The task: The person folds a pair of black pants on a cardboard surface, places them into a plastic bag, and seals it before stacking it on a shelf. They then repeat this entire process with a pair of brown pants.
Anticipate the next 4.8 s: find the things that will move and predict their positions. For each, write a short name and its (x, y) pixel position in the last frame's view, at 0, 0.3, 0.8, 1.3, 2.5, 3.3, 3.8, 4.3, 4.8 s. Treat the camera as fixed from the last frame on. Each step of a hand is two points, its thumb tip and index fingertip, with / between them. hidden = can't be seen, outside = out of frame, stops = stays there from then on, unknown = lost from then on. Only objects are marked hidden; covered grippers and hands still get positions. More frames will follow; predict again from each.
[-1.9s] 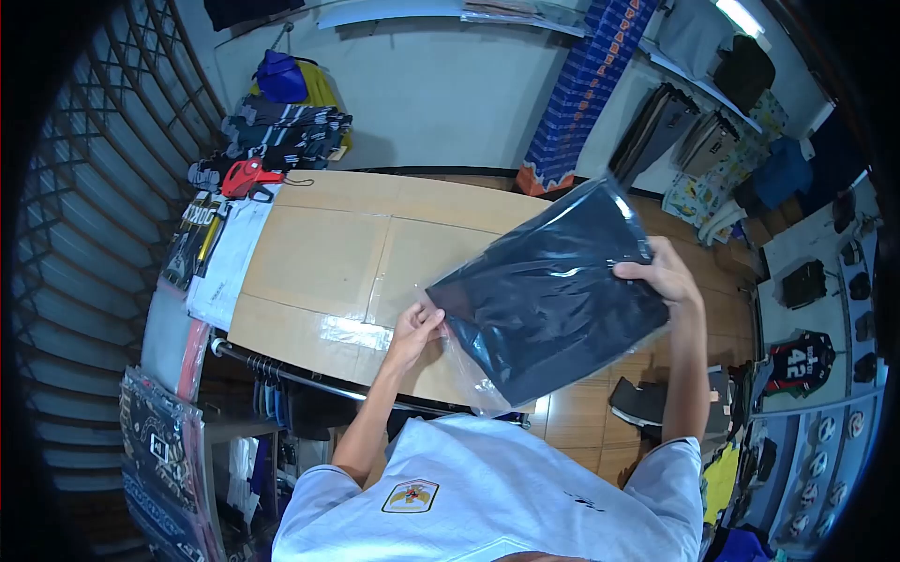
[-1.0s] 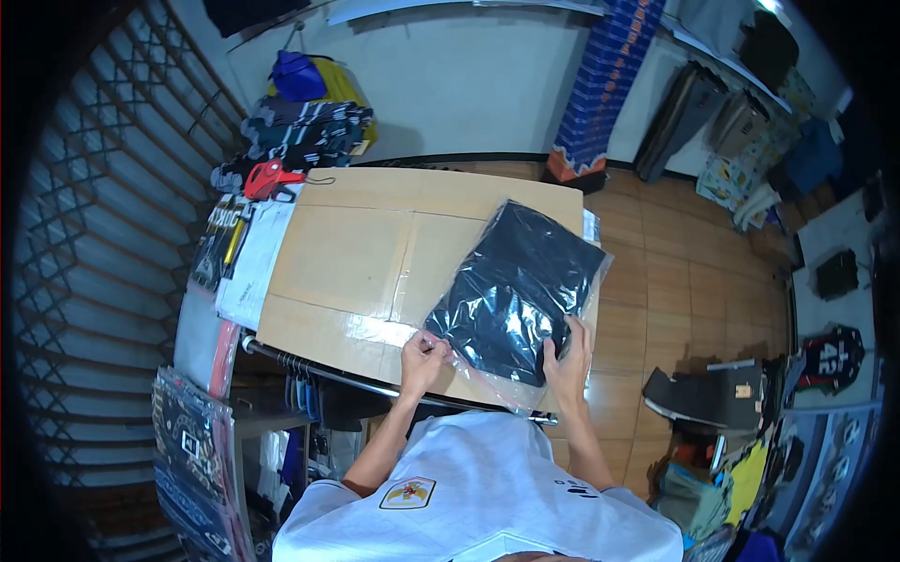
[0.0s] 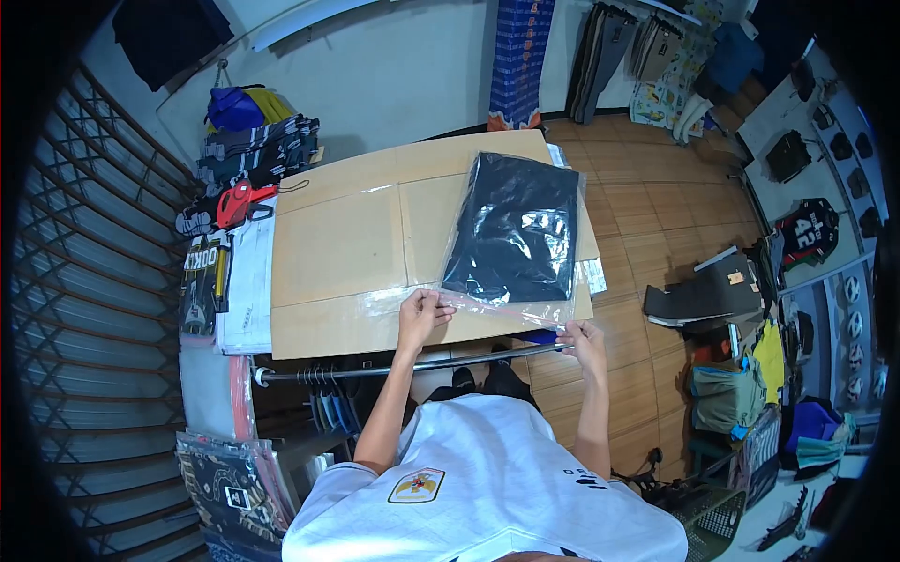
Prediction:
left hand: (432, 290)/(439, 297) (430, 289)/(438, 297) (432, 290)/(438, 299) (438, 291)/(442, 301) (444, 288)/(447, 302) (451, 291)/(451, 304) (455, 292)/(458, 305) (462, 293)/(464, 309) (470, 297)/(469, 313)
right hand: (568, 320)/(563, 326) (569, 321)/(563, 326) (569, 321)/(561, 327) (563, 319)/(556, 323) (550, 314)/(546, 320) (540, 314)/(535, 317) (534, 312)/(529, 319) (530, 311)/(525, 319) (527, 312)/(521, 318)

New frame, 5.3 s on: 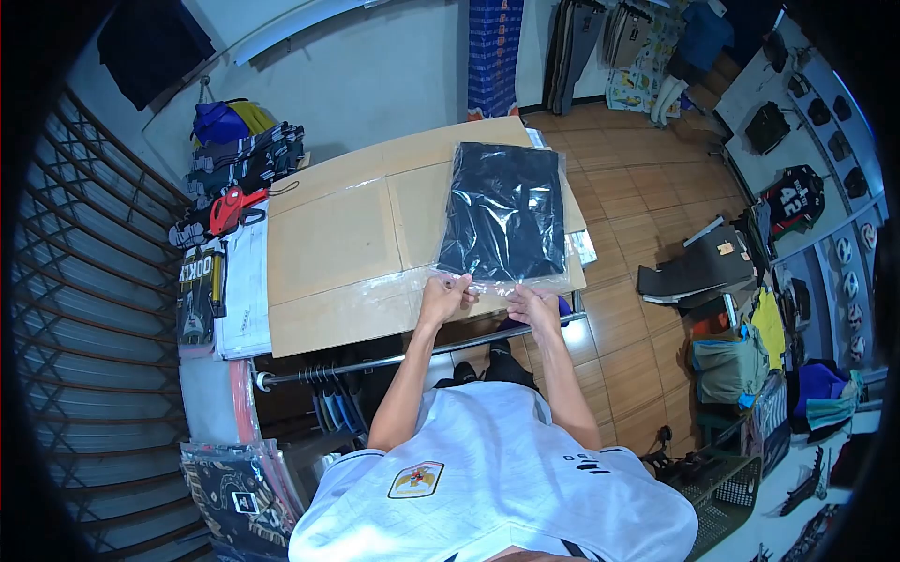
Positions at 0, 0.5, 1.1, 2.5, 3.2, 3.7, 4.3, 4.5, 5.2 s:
black pants in clear plastic bag: (503, 218) (503, 218) (502, 218) (545, 250) (688, 264) (682, 183) (607, 87) (584, 60) outside
left hand: (469, 274)/(471, 289) (477, 276)/(478, 290) (478, 276)/(477, 288) (507, 233)/(498, 243) (689, 244)/(682, 234) (677, 160)/(670, 155) (597, 73)/(590, 65) (573, 49)/(566, 43) outside
right hand: (518, 284)/(512, 292) (511, 284)/(505, 292) (509, 284)/(507, 289) (594, 282)/(592, 256) (718, 275)/(714, 276) (707, 188)/(708, 188) (630, 83)/(631, 83) (605, 56)/(606, 56) outside

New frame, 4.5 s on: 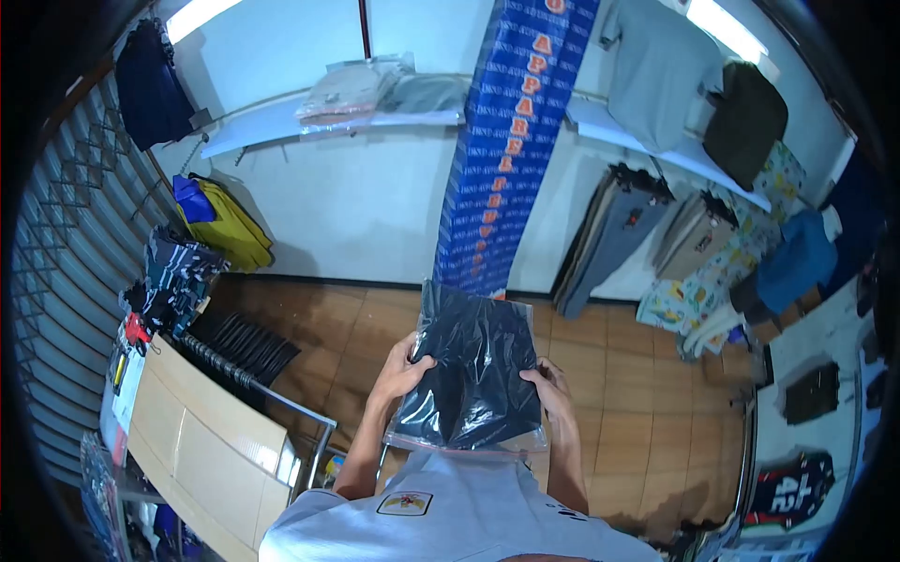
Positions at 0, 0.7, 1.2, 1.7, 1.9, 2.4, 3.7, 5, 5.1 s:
black pants in clear plastic bag: (471, 370) (434, 134) (425, 93) (426, 91) (426, 93) (426, 93) hidden hidden hidden
left hand: (433, 362)/(438, 337) (395, 128)/(399, 121) (395, 80)/(393, 76) (398, 86)/(400, 77) (399, 85)/(400, 70) (387, 295)/(380, 297) (545, 528)/(546, 520) (604, 540)/(603, 537) (615, 547)/(614, 545)
right hand: (522, 374)/(527, 371) (474, 127)/(477, 126) (454, 84)/(462, 81) (450, 83)/(462, 74) (443, 79)/(450, 66) (486, 269)/(491, 266) (441, 417)/(446, 419) outside outside

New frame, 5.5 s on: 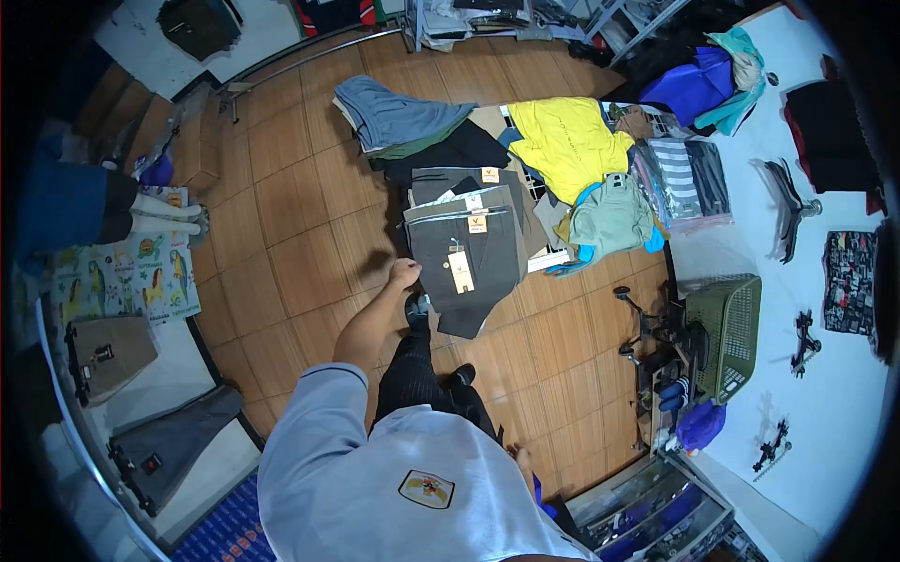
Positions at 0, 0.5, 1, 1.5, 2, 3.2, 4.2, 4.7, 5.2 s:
brown pants with tags: (468, 267) (466, 265) (472, 261) (499, 269) (521, 345) outside outside outside outside
left hand: (420, 266)/(416, 263) (426, 239)/(417, 233) (441, 261)/(435, 260) (472, 296)/(466, 294) (521, 408)/(516, 405) outside outside outside outside
right hand: (516, 442)/(510, 441) (504, 455)/(501, 453) (541, 383)/(537, 386) (592, 301)/(590, 300) (552, 309)/(540, 277) outside outside outside outside

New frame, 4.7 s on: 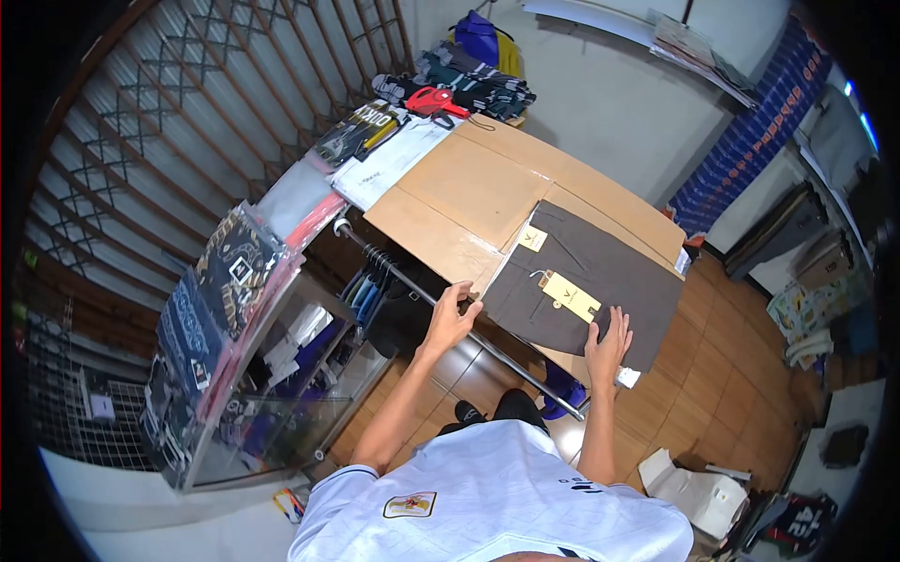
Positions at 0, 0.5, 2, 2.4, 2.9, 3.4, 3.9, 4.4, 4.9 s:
brown pants with tags: (588, 285) (590, 287) (513, 224) (506, 215) (504, 212) (504, 212) (504, 212) (488, 162) (346, 101)
cardboard folding board: (513, 225) (513, 225) (513, 225) (513, 225) (513, 225) (513, 225) (537, 240) (515, 201) (494, 204)
left hand: (479, 305)/(469, 283) (524, 257)/(509, 235) (408, 146)/(405, 149) (398, 140)/(393, 140) (397, 140)/(391, 138) (396, 139)/(391, 134) (395, 139)/(390, 130) (380, 157)/(379, 148) (358, 153)/(365, 154)
right hand: (596, 326)/(613, 310) (597, 319)/(610, 305) (556, 256)/(580, 252) (534, 235)/(558, 232) (530, 233)/(555, 229) (596, 291)/(623, 302) (654, 345)/(650, 351) (555, 229)/(577, 231) (440, 221)/(453, 196)

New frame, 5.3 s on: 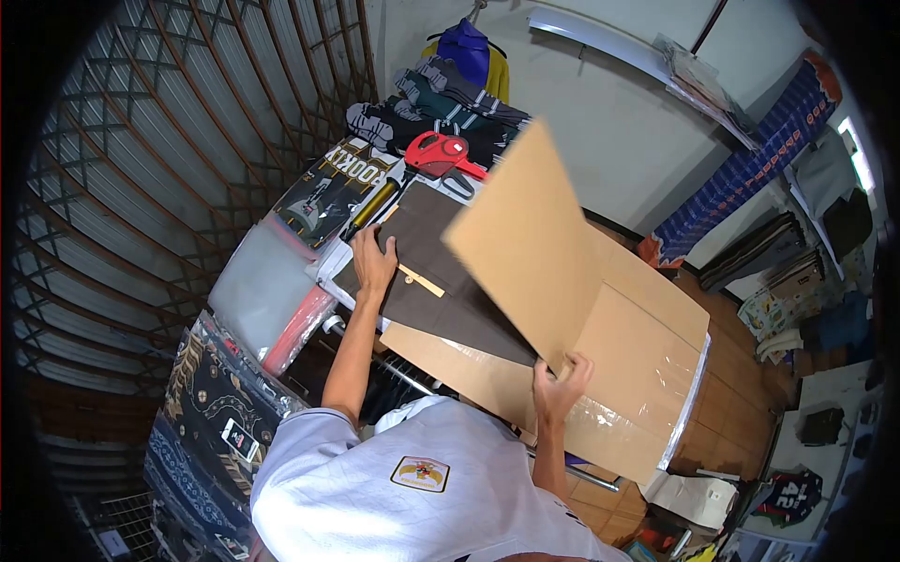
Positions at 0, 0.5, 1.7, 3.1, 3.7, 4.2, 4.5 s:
brown pants with tags: (439, 281) (485, 271) (586, 341) (571, 339) (578, 347) (499, 364) (499, 364)
cardboard folding board: (548, 302) (577, 324) (576, 337) (584, 344) (595, 347) (567, 328) (572, 328)
left hand: (391, 239)/(377, 225) (397, 227)/(385, 220) (477, 279)/(472, 260) (482, 290)/(476, 280) (473, 302)/(470, 291) (450, 288)/(443, 298) (467, 291)/(460, 296)
right hand: (549, 360)/(566, 356) (579, 368)/(569, 384) (649, 381)/(648, 387) (680, 432)/(693, 436) (661, 409)/(646, 378) (534, 362)/(562, 342) (547, 361)/(580, 348)

